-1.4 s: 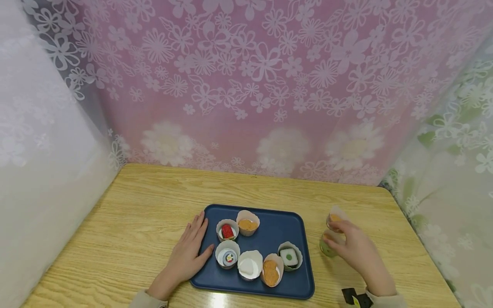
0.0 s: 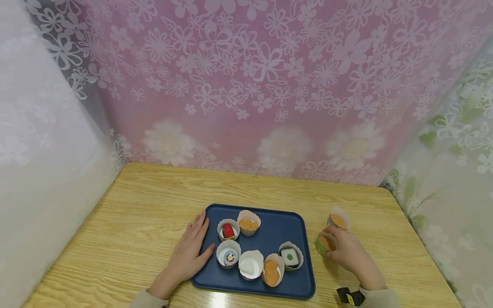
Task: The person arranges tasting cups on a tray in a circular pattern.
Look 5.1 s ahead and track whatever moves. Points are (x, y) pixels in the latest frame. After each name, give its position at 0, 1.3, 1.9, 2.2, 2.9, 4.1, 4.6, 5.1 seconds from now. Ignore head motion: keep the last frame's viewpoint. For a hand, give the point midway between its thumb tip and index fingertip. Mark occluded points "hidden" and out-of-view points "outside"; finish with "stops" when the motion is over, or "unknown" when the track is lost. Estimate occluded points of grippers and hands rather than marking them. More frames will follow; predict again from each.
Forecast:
green paper cup with orange food: (325, 244) (283, 233) stops
right hand: (327, 243) (287, 233) (287, 232) (288, 232) (296, 225) (349, 207) (341, 216) (337, 212)

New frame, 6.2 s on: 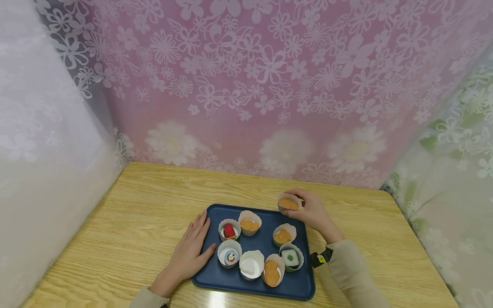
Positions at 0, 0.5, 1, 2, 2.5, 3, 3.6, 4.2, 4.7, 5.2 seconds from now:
pale paper cup with orange food: (289, 204) (278, 212) (274, 216) (271, 223) stops
right hand: (288, 202) (276, 211) (274, 216) (271, 220) (272, 221) (270, 222) (278, 222) (274, 272) stops

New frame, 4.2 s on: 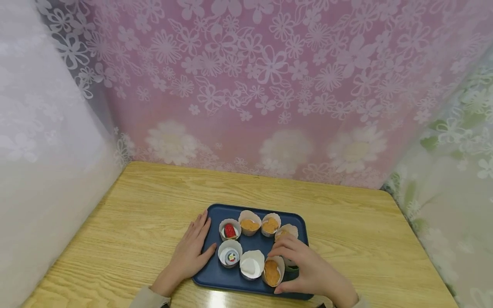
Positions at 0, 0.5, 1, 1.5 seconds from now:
right hand: (274, 272) (273, 272) (274, 271) (297, 239)

